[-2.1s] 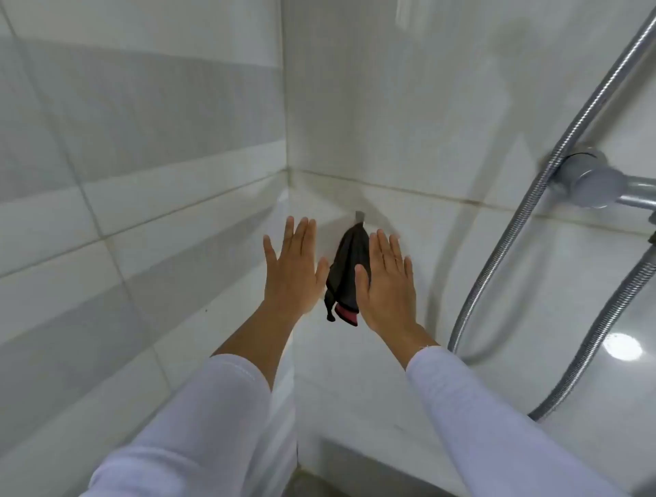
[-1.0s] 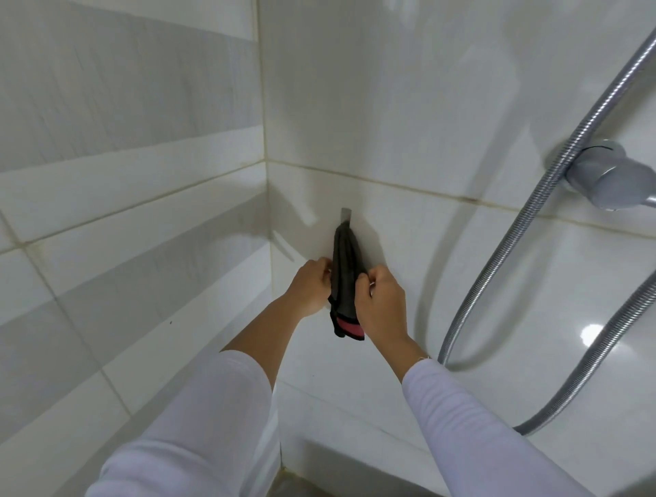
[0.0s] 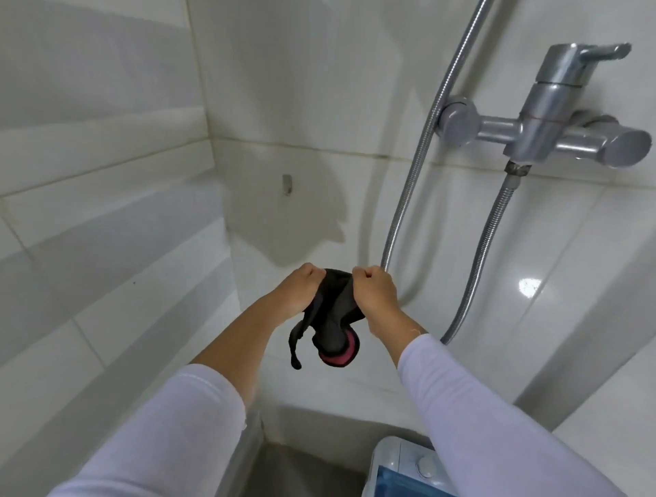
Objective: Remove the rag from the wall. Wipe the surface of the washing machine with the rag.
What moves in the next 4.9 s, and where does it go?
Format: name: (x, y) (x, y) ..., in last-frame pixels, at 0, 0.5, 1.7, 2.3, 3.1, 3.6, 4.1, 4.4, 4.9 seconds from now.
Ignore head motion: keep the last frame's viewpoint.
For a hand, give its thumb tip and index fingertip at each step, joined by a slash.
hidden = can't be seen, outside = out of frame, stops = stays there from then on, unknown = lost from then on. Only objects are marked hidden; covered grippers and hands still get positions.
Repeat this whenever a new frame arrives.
dark gray rag with red lining: (332, 316) (344, 419) outside outside (466, 471) (462, 484) outside outside (476, 490)
left hand: (322, 268)/(325, 278) (363, 388)/(351, 380) outside outside/(471, 485) outside/(429, 446) outside/(430, 447) outside/(431, 450) outside/(431, 448) outside/(429, 462)
right hand: (359, 267)/(352, 277) (373, 376)/(351, 385) outside outside (470, 484)/(473, 469) outside/(457, 476) outside outside outside/(475, 482)

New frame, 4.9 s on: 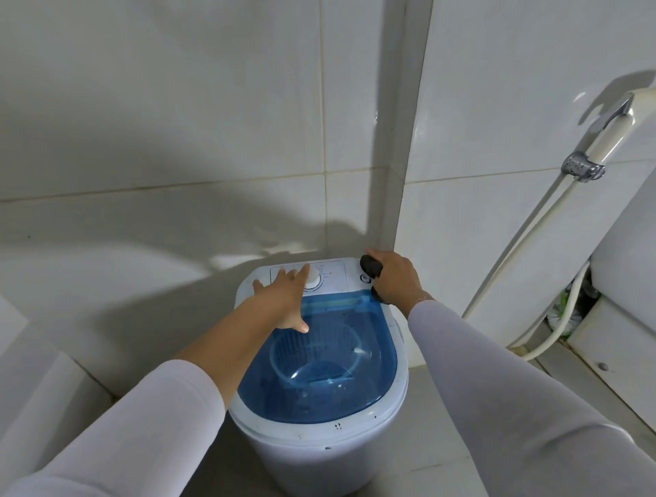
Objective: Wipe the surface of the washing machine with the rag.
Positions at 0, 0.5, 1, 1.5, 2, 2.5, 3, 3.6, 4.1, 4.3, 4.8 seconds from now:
dark gray rag with red lining: (372, 270) (381, 286) (402, 331) (402, 331) (408, 359) (404, 429) (397, 403) (343, 441) (290, 453) (312, 440) (305, 370)
left hand: (307, 329)/(305, 261) (305, 330)/(302, 263) (304, 330)/(299, 264) (308, 357)/(306, 277) (305, 367)/(300, 288) (307, 366)/(289, 294) (281, 380)/(259, 306) (283, 382)/(259, 305) (283, 381)/(252, 306) (279, 374)/(245, 306) (288, 431)/(199, 387)
right hand: (385, 277)/(368, 260) (393, 290)/(372, 282) (408, 324)/(392, 325) (415, 327)/(390, 318) (421, 359)/(395, 344) (424, 420)/(392, 406) (391, 403)/(387, 386) (344, 436)/(338, 423) (287, 453)/(278, 430) (310, 440)/(290, 422) (323, 359)/(278, 371)

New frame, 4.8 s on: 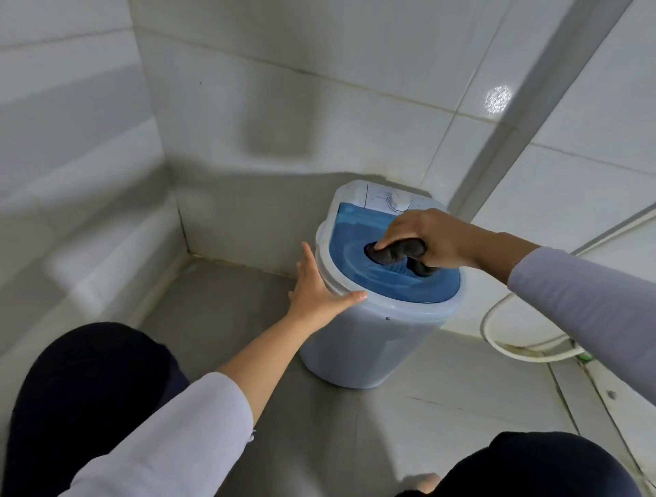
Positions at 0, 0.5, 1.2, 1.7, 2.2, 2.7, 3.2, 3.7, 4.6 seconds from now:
dark gray rag with red lining: (398, 253) (358, 272) (333, 255) (343, 208) (335, 235) (336, 211) (357, 183) (347, 209) (347, 191)
left hand: (367, 292)/(303, 242) (366, 292)/(299, 241) (367, 292)/(293, 240) (361, 283)/(292, 231) (340, 272)/(290, 208) (340, 274)/(296, 210) (335, 242)/(303, 179) (334, 238)/(311, 179) (333, 239)/(316, 180)
right hand: (415, 250)/(376, 247) (366, 281)/(353, 284) (335, 259)/(324, 262) (357, 209)/(328, 206) (344, 237)/(327, 236) (346, 217)/(333, 214) (370, 181)/(341, 173) (362, 211)/(335, 207) (354, 189)/(340, 194)

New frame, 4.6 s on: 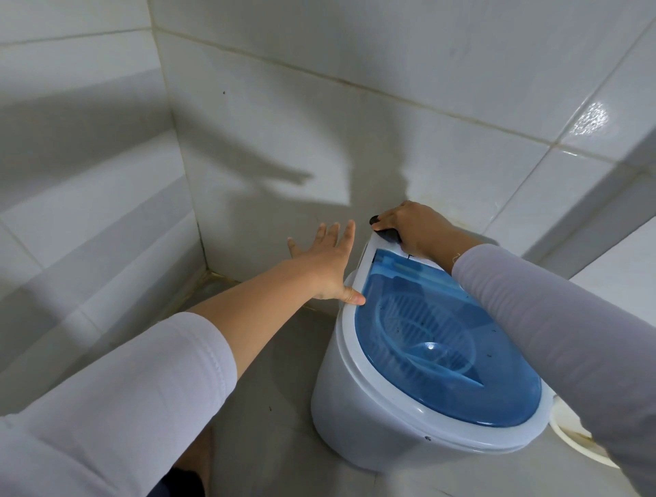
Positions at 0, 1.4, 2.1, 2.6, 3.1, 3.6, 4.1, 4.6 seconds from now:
dark gray rag with red lining: (387, 233) (432, 234) (428, 262) (471, 220) (468, 240) (490, 263) (488, 287) (493, 245)
left hand: (363, 299)/(350, 219) (359, 300)/(370, 220) (359, 300)/(372, 218) (365, 295)/(396, 221) (362, 295)/(393, 233) stops
right hand: (397, 231)/(379, 234) (440, 231)/(421, 220) (442, 259)/(413, 261) (495, 212)/(448, 203) (490, 238)/(448, 232) (506, 264)/(473, 247) (508, 290)/(466, 273) (512, 244)/(481, 225)

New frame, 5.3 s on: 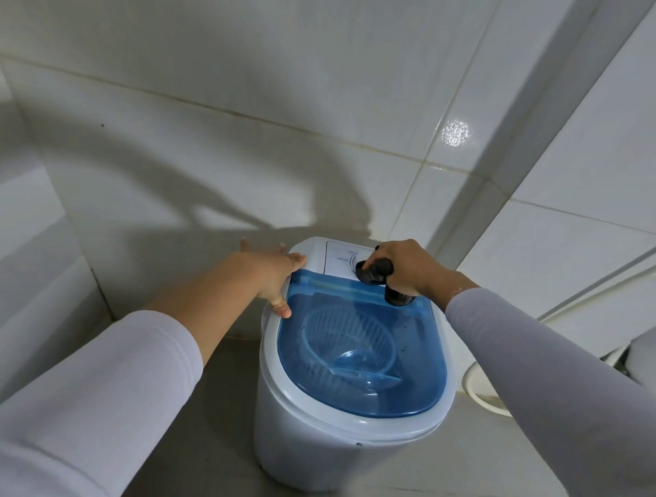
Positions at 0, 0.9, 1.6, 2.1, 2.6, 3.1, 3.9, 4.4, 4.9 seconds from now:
dark gray rag with red lining: (378, 274) (352, 263) (299, 276) (301, 278) (323, 283) (359, 289) (462, 327) (327, 281) (300, 292)
left hand: (285, 316)/(302, 252) (284, 324)/(281, 254) (287, 332)/(264, 258) (286, 335)/(262, 260) (285, 335)/(264, 261) (284, 335)/(263, 260) (281, 332)/(263, 258) (283, 350)/(250, 266) (284, 350)/(246, 271)
right hand: (393, 270)/(364, 267) (332, 235)/(339, 228) (295, 289)/(288, 261) (307, 288)/(293, 266) (330, 289)/(319, 271) (363, 298)/(355, 285) (480, 331)/(458, 329) (338, 278)/(322, 265) (301, 301)/(297, 281)

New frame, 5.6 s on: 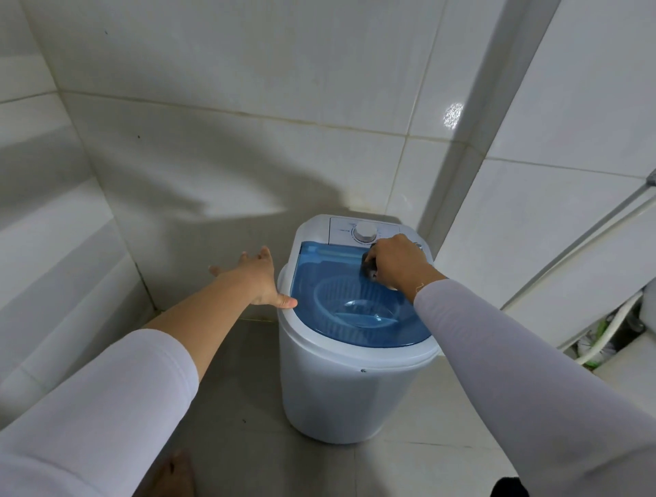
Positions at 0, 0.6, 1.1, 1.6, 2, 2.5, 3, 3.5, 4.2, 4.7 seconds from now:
dark gray rag with red lining: (369, 265) (413, 271) (424, 260) (301, 277) (307, 274) (336, 278) (374, 284) (415, 288) (427, 281) (303, 290)
left hand: (296, 304)/(263, 244) (295, 304)/(263, 244) (297, 302)/(261, 245) (303, 314)/(259, 252) (303, 315)/(259, 252) (302, 314)/(259, 253) (300, 314)/(259, 252) (298, 314)/(258, 252) (297, 313)/(254, 255) (308, 326)/(259, 262)
right hand: (375, 267)/(372, 254) (412, 277)/(407, 268) (425, 261)/(419, 251) (302, 281)/(293, 265) (308, 281)/(305, 266) (340, 278)/(335, 266) (379, 287)/(376, 274) (413, 295)/(412, 282) (425, 284)/(424, 273) (306, 282)/(294, 277)

